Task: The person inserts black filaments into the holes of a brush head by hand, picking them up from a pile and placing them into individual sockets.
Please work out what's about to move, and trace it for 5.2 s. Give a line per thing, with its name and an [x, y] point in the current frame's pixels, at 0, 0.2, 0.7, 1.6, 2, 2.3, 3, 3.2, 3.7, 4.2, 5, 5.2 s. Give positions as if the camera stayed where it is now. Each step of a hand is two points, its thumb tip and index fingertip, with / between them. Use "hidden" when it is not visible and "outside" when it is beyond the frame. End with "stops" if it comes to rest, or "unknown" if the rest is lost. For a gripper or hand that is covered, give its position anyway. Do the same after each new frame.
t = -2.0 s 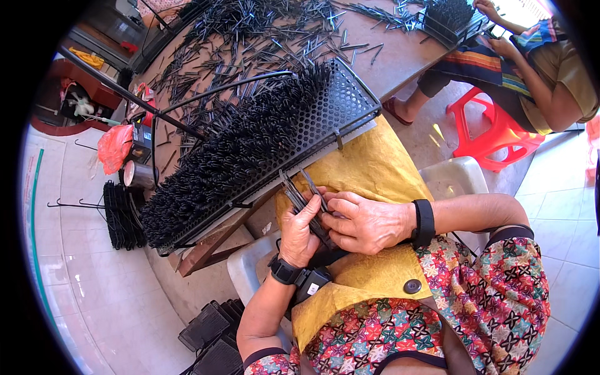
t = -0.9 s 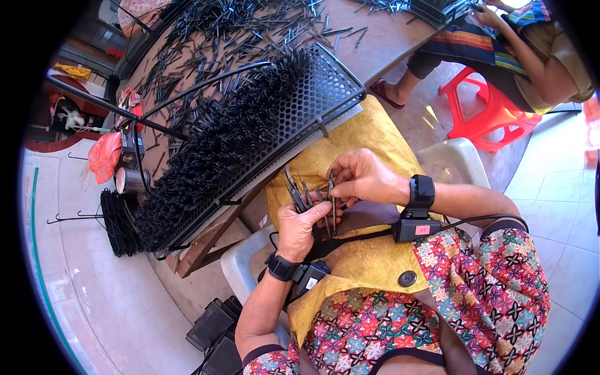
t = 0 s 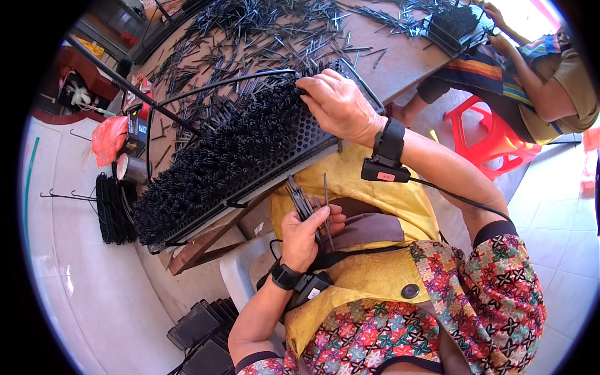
small bunch of black filaments: [304, 206] [302, 205] [306, 204] [313, 210] [307, 208] [310, 205] [311, 207] [315, 212] [313, 211] [316, 211] [319, 212] [311, 209]
left hand: [326, 209]/[326, 203] [325, 208]/[326, 202] [321, 205]/[324, 200] [330, 213]/[334, 203] [325, 207]/[329, 197] [329, 207]/[334, 197] [320, 203]/[335, 198] [322, 205]/[340, 201] [320, 201]/[338, 201] [323, 203]/[342, 201] [329, 206]/[347, 203] [322, 203]/[336, 198]
right hand: [307, 96]/[297, 83] [304, 113]/[295, 101] [344, 233]/[333, 217] [302, 99]/[304, 87] [307, 124]/[299, 103] [324, 182]/[324, 173] [316, 117]/[300, 103] [312, 152]/[306, 128] [333, 123]/[332, 112] [310, 120]/[299, 110] [319, 174]/[321, 172] [321, 173]/[321, 170]

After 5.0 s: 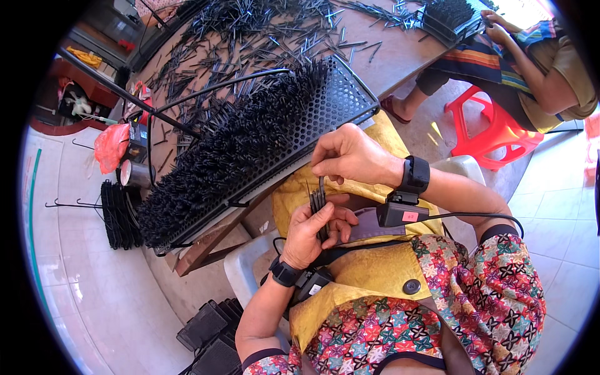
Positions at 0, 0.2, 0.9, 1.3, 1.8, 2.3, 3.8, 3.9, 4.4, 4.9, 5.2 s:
small bunch of black filaments: [319, 208] [310, 206] [308, 205] [312, 209] [307, 206] [315, 207] [328, 210] [330, 218] [295, 199] [305, 194] [311, 196]
left hand: [328, 202]/[346, 199] [321, 199]/[335, 194] [318, 198]/[325, 188] [321, 199]/[330, 188] [311, 194]/[326, 189] [325, 200]/[337, 196] [328, 203]/[339, 204] [330, 205]/[341, 207] [297, 195]/[309, 192] [308, 199]/[314, 195] [316, 200]/[320, 197]
right hand: [316, 170]/[319, 169] [319, 170]/[319, 166] [312, 91]/[313, 84] [297, 120]/[298, 103] [330, 139]/[331, 131] [311, 117]/[298, 104] [330, 199]/[327, 178] [332, 199]/[332, 185] [344, 173]/[348, 167] [338, 249]/[324, 238] [332, 211]/[339, 203]

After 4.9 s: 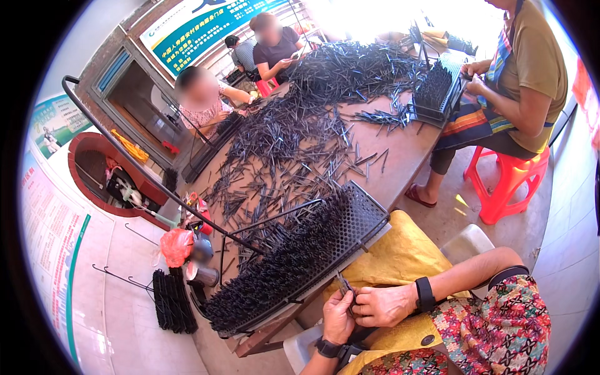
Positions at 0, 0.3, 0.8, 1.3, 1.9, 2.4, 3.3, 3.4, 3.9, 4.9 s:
small bunch of black filaments: [346, 289] [350, 289] [363, 295] [358, 291] [357, 292] [353, 290] [351, 291] [351, 292] [352, 300] hidden
left hand: [349, 292]/[353, 289] [354, 292]/[357, 290] [363, 295]/[367, 293] [360, 293]/[363, 288] [358, 293]/[360, 290] [354, 292]/[356, 288] [351, 290]/[353, 288] [351, 290]/[353, 288] [351, 289]/[355, 279] [352, 286]/[355, 277]
right hand: [374, 325]/[362, 318] [364, 297]/[369, 291] [369, 288]/[363, 272] [377, 251]/[376, 243] [344, 223]/[342, 218] [348, 271]/[342, 258] [338, 245]/[329, 243] [339, 246]/[330, 243] [347, 239]/[346, 232] [344, 247]/[343, 242]

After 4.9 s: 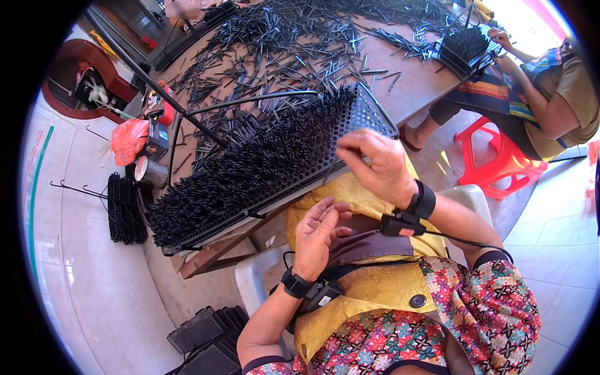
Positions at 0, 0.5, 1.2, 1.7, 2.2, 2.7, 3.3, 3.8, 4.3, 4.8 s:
large bunch of black filaments: hidden hidden hidden hidden hidden [231, 149] [292, 94] [294, 97] stops
left hand: [333, 210]/[337, 199] [332, 212]/[336, 201] [255, 122]/[264, 119] [232, 85]/[225, 84] [239, 102]/[225, 117] [238, 126]/[220, 153] [310, 103]/[281, 91] [294, 108]/[285, 78] [297, 114]/[283, 88] [294, 107]/[283, 94]
right hand: [340, 157]/[342, 149] [329, 173]/[318, 154] [307, 169]/[313, 153] [408, 113]/[411, 108] [407, 97]/[407, 93] stops

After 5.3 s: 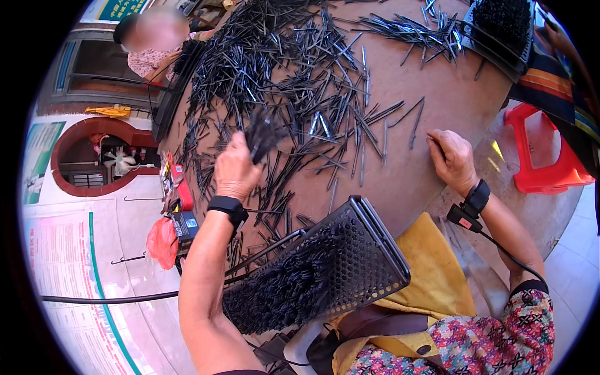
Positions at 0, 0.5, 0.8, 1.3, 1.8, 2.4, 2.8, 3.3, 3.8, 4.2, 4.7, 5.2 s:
large bunch of black filaments: [260, 142] [221, 162] [218, 164] [212, 196] [341, 329] [351, 310] [356, 318] [367, 310] [367, 311] [375, 313] [376, 309] [366, 311]
black filament: hidden hidden hidden hidden hidden hidden hidden hidden hidden [372, 307] [369, 302] [353, 233]
left hand: [251, 159]/[241, 138] [228, 153]/[214, 142] [209, 146]/[207, 148] [184, 165]/[188, 168] [364, 336]/[351, 315] [365, 314]/[351, 302] [372, 324]/[359, 307] [382, 322]/[371, 295] [382, 324]/[371, 299] [385, 326]/[376, 307] [384, 322]/[376, 301] [382, 324]/[372, 303]
right hand: [432, 141]/[432, 136] [431, 140]/[430, 134] [429, 133]/[428, 130] [375, 165]/[376, 148] [366, 343]/[368, 333] [403, 319]/[380, 305] [386, 263]/[397, 245] [335, 247]/[329, 240] [361, 275]/[366, 256] [373, 290]/[375, 283] [366, 287]/[371, 280] [359, 216]/[365, 209]

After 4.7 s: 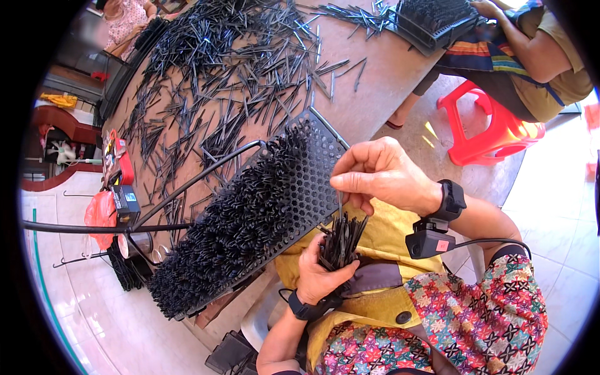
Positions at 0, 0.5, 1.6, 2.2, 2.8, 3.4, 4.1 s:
large bunch of black filaments: [339, 248] [330, 249] [335, 248] [339, 250] [333, 250] [331, 249] [324, 252]
black filament: [340, 203] [321, 108] hidden hidden hidden hidden hidden
right hand: [335, 179]/[338, 179] [326, 92]/[331, 85] [309, 137]/[310, 129] [321, 204]/[315, 191] [329, 88]/[330, 80] [320, 147]/[326, 135] [337, 172]/[340, 176]

